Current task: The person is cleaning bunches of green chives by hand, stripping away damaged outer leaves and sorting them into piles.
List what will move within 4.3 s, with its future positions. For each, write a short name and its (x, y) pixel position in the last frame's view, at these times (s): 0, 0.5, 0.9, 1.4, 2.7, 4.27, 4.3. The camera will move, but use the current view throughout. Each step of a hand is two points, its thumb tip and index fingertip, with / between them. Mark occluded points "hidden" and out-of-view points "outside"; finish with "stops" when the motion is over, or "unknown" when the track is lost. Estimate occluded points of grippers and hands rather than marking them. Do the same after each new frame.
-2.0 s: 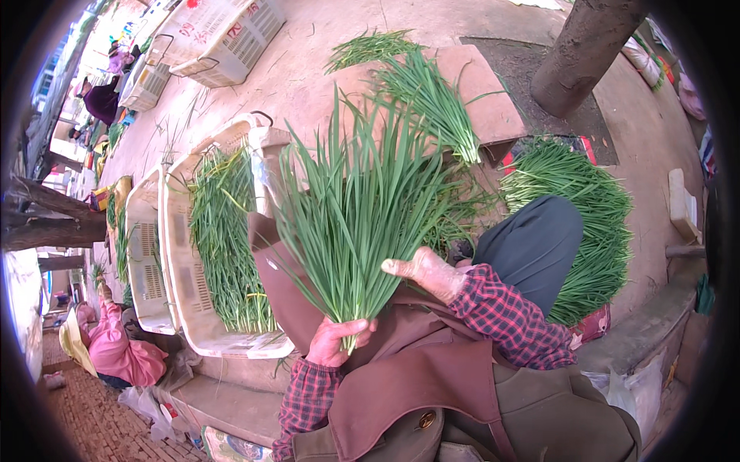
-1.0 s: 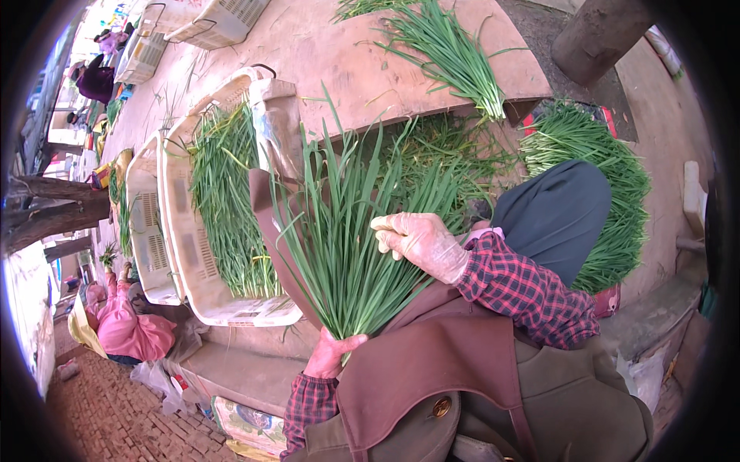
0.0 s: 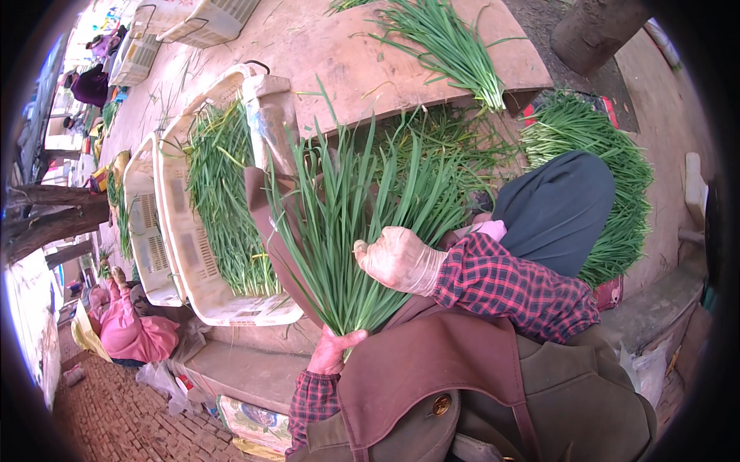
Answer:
bunch of green chives: (350, 245) (356, 260) (364, 263) (388, 280) (377, 276) (383, 278) (383, 277)
left hand: (367, 335)/(355, 306) (346, 351)/(340, 336) (345, 353)/(341, 340) (330, 340)/(348, 329) (327, 352)/(338, 339) stops
right hand: (370, 253)/(366, 247) (446, 148)/(445, 151) (411, 140)/(405, 130) (383, 219)/(381, 209) (424, 144)/(422, 139) (386, 178)/(381, 176) (380, 179)/(370, 174)

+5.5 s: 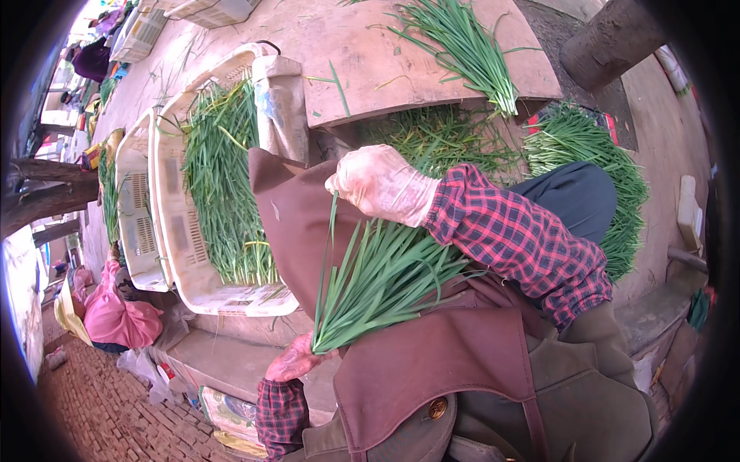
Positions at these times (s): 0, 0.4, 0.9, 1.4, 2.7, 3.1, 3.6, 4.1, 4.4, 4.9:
bunch of green chives: (372, 281) (375, 274) (369, 267) (368, 270) (368, 268) (367, 269) (367, 268) (363, 271) (365, 272) (346, 284)
left hand: (324, 338)/(333, 331) (326, 343)/(340, 334) (337, 353)/(338, 340) (336, 352)/(337, 339) (340, 350)/(337, 338) (339, 351)/(337, 340) (339, 349)/(336, 339) (339, 351)/(335, 340) (341, 350)/(338, 339) (340, 355)/(341, 344)
right hand: (337, 191)/(348, 190) (388, 131)/(380, 137) (424, 188)/(434, 187) (377, 223)/(393, 232) (417, 177)/(417, 190) (382, 218)/(396, 222) (410, 162)/(414, 178) (393, 257)/(400, 254) (411, 204)/(407, 213) (359, 294)/(369, 265)

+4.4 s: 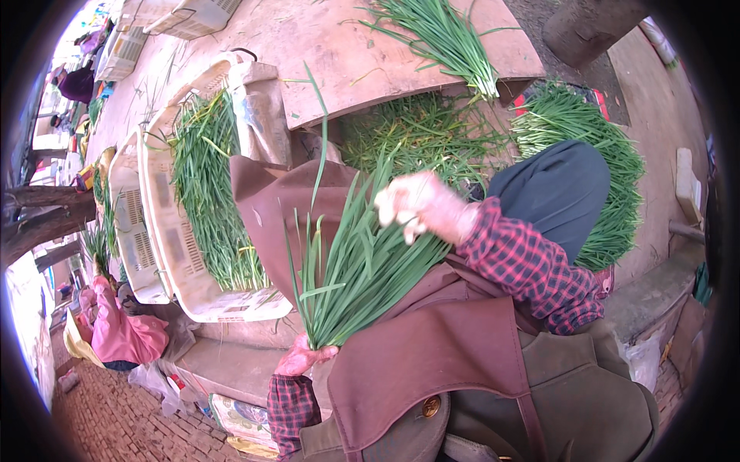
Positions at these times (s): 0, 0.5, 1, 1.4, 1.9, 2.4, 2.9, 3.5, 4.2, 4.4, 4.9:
bunch of green chives: (356, 268) (338, 282) (348, 278) (353, 275) (355, 261) (358, 261) (358, 264) (353, 264) (345, 267) stops
right hand: (390, 198)/(388, 207) (341, 292)/(351, 262) (328, 265)/(308, 222) (328, 213)/(330, 236) (349, 164)/(354, 148) (380, 108)/(377, 114) (344, 178)/(360, 188) (366, 121)/(368, 131) (357, 212)/(351, 197) (356, 187)/(359, 188) (360, 217)/(350, 207)

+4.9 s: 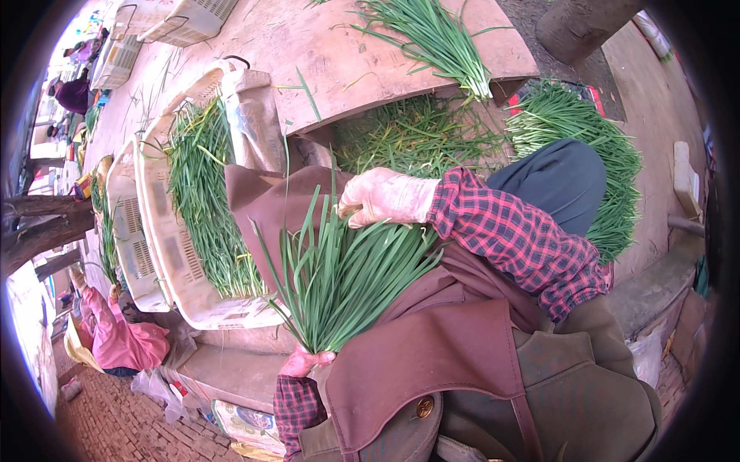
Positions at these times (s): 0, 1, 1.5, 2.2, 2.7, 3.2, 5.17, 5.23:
right hand: (355, 224)/(345, 214) (350, 238)/(328, 212) (379, 139)/(371, 137) (395, 191)/(386, 173) (393, 148)/(382, 151) (389, 237)/(398, 249) (408, 221)/(410, 219) (413, 205)/(411, 201)

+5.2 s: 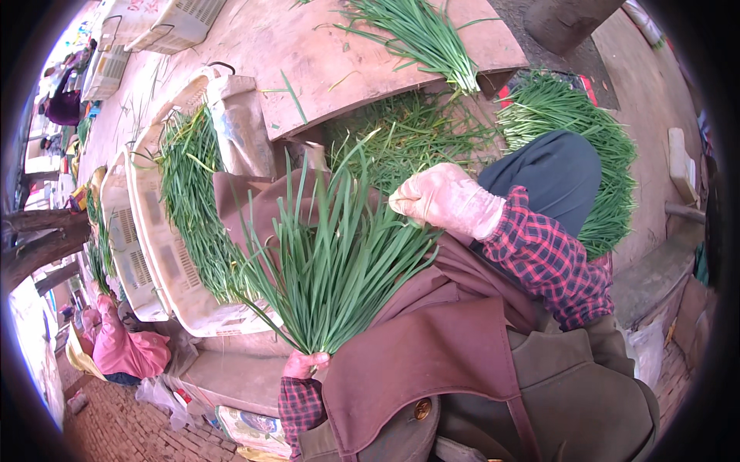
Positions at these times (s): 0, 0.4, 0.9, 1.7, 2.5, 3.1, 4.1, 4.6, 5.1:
right hand: (402, 205)/(400, 201) (380, 217)/(371, 201) (349, 244)/(338, 226) (344, 240)/(353, 239) (341, 235)/(349, 232) (415, 129)/(414, 132) (385, 140)/(377, 140) (349, 158)/(352, 135) (346, 162)/(342, 168)

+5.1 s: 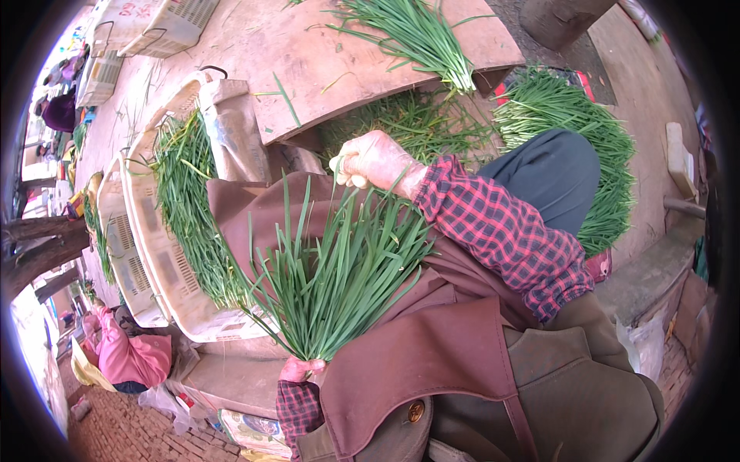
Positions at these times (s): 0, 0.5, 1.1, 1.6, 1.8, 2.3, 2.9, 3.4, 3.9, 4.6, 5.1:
right hand: (341, 166)/(337, 172) (365, 146)/(357, 143) (369, 218)/(350, 211) (353, 199)/(345, 201) (375, 150)/(364, 154) (372, 229)/(375, 224) (384, 196)/(373, 179) (360, 223)/(363, 223) (416, 170)/(421, 172) (398, 156)/(404, 163) (389, 174)/(400, 180)

